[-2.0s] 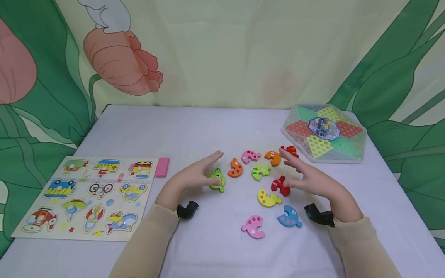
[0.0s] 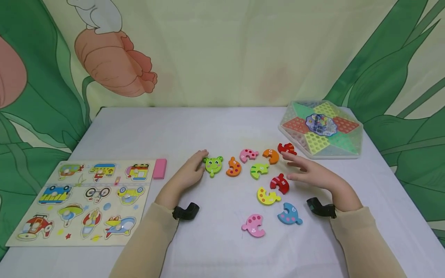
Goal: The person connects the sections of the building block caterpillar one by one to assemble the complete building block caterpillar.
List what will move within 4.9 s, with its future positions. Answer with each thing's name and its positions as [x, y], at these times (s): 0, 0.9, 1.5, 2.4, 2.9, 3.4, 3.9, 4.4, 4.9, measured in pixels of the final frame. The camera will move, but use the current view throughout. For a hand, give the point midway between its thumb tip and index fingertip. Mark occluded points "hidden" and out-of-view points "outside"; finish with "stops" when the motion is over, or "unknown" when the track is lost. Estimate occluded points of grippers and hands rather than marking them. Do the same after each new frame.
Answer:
red caterpillar body block: [286, 149] [286, 149] [285, 149] [285, 154] [285, 155] [283, 153] [243, 161] [220, 173] [213, 176]
right hand: [286, 165] [286, 168] [290, 157] [287, 155] [288, 154] [287, 154] [247, 164] [224, 174] [215, 176]

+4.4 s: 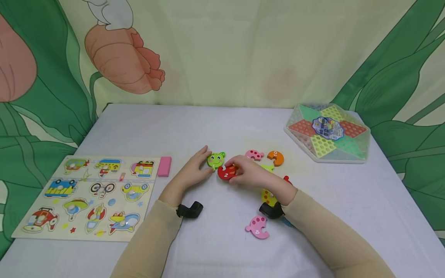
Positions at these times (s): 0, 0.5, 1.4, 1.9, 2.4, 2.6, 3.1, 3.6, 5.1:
red caterpillar body block: [226, 173] [218, 175] [218, 175] [217, 175] [217, 175] stops
right hand: [229, 174] [220, 176] [220, 176] [221, 175] [220, 177] [219, 176] [220, 175] [220, 176] [264, 161]

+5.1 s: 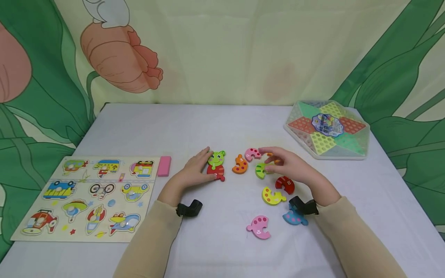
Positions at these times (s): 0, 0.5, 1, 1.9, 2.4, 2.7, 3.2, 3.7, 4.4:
orange spotted caterpillar block: [240, 165] [240, 166] [240, 167] [224, 179] stops
right hand: [264, 160] [244, 165] [242, 166] [229, 179] [228, 181] [228, 181] [247, 167] [305, 170] [294, 179]

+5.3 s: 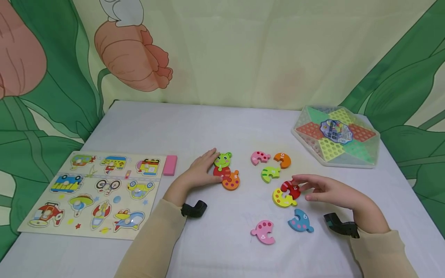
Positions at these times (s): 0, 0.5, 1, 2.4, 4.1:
pink spotted caterpillar block: [264, 232] [264, 232] [264, 232] [262, 219] [270, 190]
right hand: [302, 188] [290, 198] [270, 228] [264, 223] [271, 190]

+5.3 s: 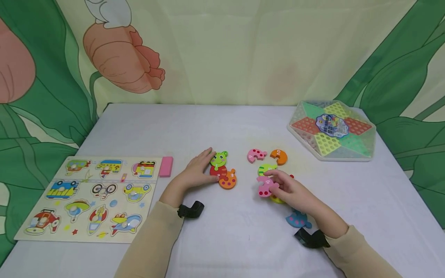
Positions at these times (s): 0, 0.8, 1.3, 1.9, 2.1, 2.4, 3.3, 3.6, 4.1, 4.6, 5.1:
pink spotted caterpillar block: [266, 187] [266, 180] [249, 166] [237, 170] stops
right hand: [269, 183] [266, 180] [250, 166] [238, 170] [238, 172] [238, 173] [294, 151] [299, 155] [279, 167] [275, 170] [274, 169]

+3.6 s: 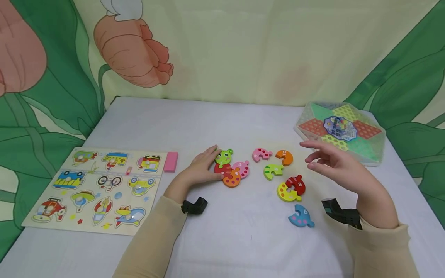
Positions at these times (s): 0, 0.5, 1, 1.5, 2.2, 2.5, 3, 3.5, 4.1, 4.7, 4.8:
green striped caterpillar block: [273, 171] [273, 171] [273, 171] [273, 170] [277, 166] [280, 165] [281, 164] [277, 161] [251, 162] stops
right hand: [306, 156] [285, 168] [280, 171] [279, 170] [280, 167] [283, 166] [278, 165] [274, 162] [249, 163] stops

